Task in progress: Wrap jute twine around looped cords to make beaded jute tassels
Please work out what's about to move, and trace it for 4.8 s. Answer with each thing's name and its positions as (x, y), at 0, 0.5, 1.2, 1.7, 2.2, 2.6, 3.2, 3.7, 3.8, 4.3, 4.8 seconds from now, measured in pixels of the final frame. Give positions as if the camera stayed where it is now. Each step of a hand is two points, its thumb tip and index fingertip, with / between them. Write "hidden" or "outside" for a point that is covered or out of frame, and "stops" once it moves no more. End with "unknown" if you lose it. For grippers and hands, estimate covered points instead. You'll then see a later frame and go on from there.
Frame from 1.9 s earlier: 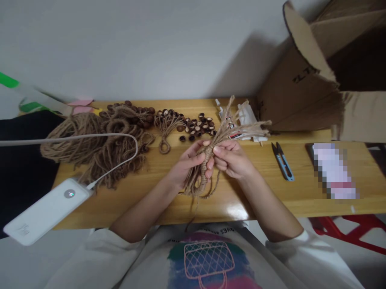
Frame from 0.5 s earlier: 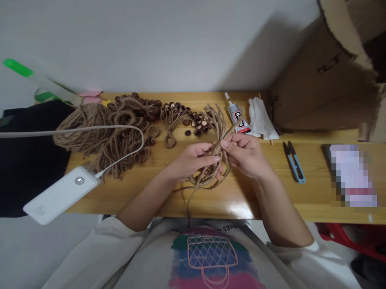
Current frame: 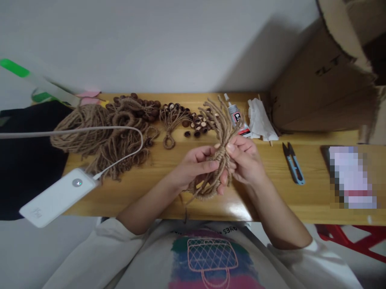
jute cord tassel bundle: (221, 153) (215, 151) (211, 148) (207, 147) (196, 144) (198, 148) (208, 150) (203, 147) (202, 147) (192, 142) (192, 142)
left hand: (222, 164)/(220, 162) (218, 153)/(214, 157) (218, 146)/(216, 149) (212, 143)/(212, 150) (200, 139)/(205, 142) (200, 141)/(207, 151) (209, 148)/(212, 158) (204, 143)/(211, 152) (202, 141)/(211, 149) (192, 131)/(204, 136) (193, 132)/(199, 142)
right hand: (226, 144)/(225, 153) (217, 145)/(218, 152) (214, 143)/(213, 155) (221, 141)/(225, 158) (213, 142)/(211, 151) (203, 139)/(207, 141) (214, 143)/(219, 151) (220, 137)/(222, 140) (223, 131)/(221, 136) (210, 137)/(203, 151) (211, 134)/(203, 146)

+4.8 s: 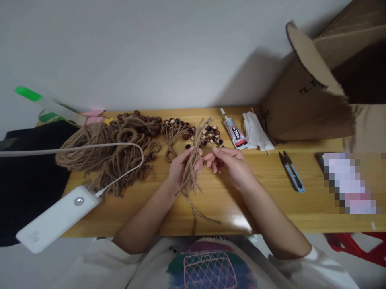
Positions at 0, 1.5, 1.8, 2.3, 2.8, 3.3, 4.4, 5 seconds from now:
jute cord tassel bundle: (194, 156) (203, 160) (200, 159) (202, 167) (201, 169) (209, 159) (219, 155) (227, 179)
left hand: (194, 145)/(200, 155) (206, 155)/(204, 167) (201, 154)/(202, 168) (204, 159)/(206, 175) (197, 150)/(198, 181) (202, 149)/(213, 163) (220, 161)/(221, 152) (233, 192)/(240, 179)
right hand: (211, 148)/(205, 160) (208, 154)/(215, 159) (206, 156)/(208, 159) (208, 164)/(208, 168) (205, 169)/(203, 172) (212, 157)/(213, 161) (228, 156)/(229, 161) (235, 172)/(235, 175)

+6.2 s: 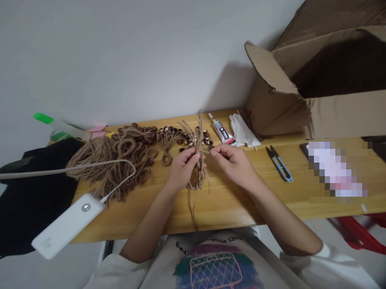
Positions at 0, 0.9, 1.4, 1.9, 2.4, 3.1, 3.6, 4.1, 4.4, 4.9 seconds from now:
jute cord tassel bundle: (198, 153) (197, 154) (198, 155) (194, 154) (194, 155) (190, 156) (193, 156) (195, 152) (194, 154) (195, 156)
left hand: (203, 155)/(205, 154) (202, 156)/(206, 152) (203, 157)/(208, 152) (197, 152)/(199, 147) (198, 153)/(200, 149) (194, 152)/(199, 150) (195, 160)/(199, 149) (196, 157)/(200, 151) stops
right hand: (211, 153)/(210, 160) (204, 158)/(201, 160) (203, 151)/(204, 151) (201, 160)/(196, 155) (204, 165)/(193, 157) (201, 173)/(192, 159) (192, 164)/(195, 167) (198, 149)/(203, 153) (201, 156)/(204, 159) (199, 152)/(206, 156)

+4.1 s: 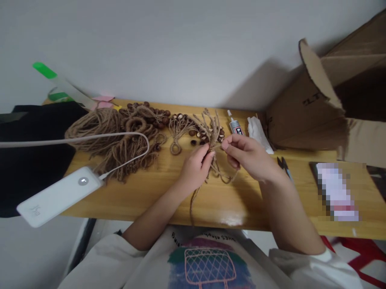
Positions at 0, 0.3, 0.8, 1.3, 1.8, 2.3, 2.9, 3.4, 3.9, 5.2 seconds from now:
jute cord tassel bundle: (213, 148) (212, 149) (215, 151) (214, 151) (216, 148) (215, 150) (223, 164) (223, 161) (229, 155) (234, 160)
left hand: (212, 153)/(216, 147) (211, 152)/(215, 147) (217, 150)/(218, 149) (213, 156)/(214, 153) (212, 157)/(215, 147) (212, 156)/(213, 148) (226, 167)/(225, 150) (224, 161)/(221, 153) (232, 172)/(227, 160) (243, 170)/(232, 170)
right hand: (220, 146)/(224, 150) (222, 153)/(223, 157) (223, 149)/(225, 154) (218, 154)/(218, 156) (216, 154)/(214, 157) (216, 155)/(216, 157) (227, 165)/(224, 169) (226, 162)/(226, 164) (237, 151)/(236, 156) (241, 155)/(237, 161)

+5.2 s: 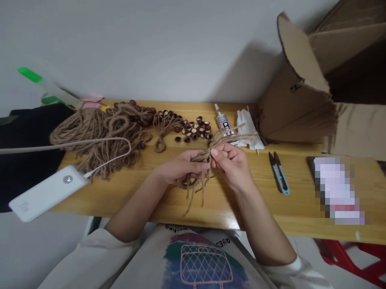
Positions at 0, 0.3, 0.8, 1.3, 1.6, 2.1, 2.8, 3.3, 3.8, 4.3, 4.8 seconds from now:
jute cord tassel bundle: (207, 156) (207, 153) (203, 149) (202, 149) (202, 151) (207, 155) (196, 147) (192, 148) (191, 150) (201, 151) (202, 151)
left hand: (214, 167)/(208, 167) (210, 159)/(208, 150) (203, 152)/(208, 148) (205, 151)/(206, 149) (206, 154)/(208, 151) (208, 159)/(211, 155) (201, 145)/(200, 140) (199, 145)/(198, 143) (199, 146)/(200, 145) (204, 156)/(205, 158) (205, 155)/(206, 162)
right hand: (212, 150)/(213, 156) (210, 147)/(212, 155) (208, 146)/(210, 155) (215, 146)/(211, 153) (217, 145)/(215, 145) (214, 146)/(215, 149) (207, 155)/(198, 146) (195, 160)/(190, 150) (195, 166)/(191, 158) (202, 158)/(205, 166) (211, 149)/(212, 160)

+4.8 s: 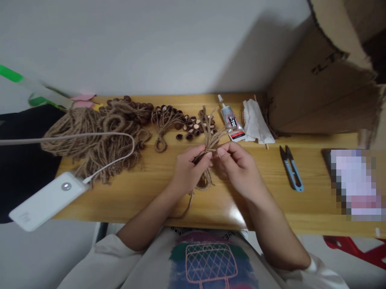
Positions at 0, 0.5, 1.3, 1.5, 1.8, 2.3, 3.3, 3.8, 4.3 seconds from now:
jute cord tassel bundle: (207, 150) (208, 152) (211, 159) (214, 153) (210, 144) (206, 151) (203, 149) (210, 150) (206, 146)
left hand: (211, 154)/(212, 162) (211, 156)/(211, 155) (212, 155)/(215, 148) (212, 157)/(212, 148) (209, 159)/(211, 141) (207, 163)/(215, 159) (207, 153)/(211, 140) (211, 157)/(212, 141) (213, 153)/(212, 139)
right hand: (218, 148)/(219, 160) (211, 153)/(215, 157) (215, 155)/(215, 159) (215, 149)/(219, 154) (208, 143)/(211, 148) (206, 144)/(213, 154) (196, 190)/(188, 188) (219, 136)/(215, 133) (211, 143)/(209, 147)

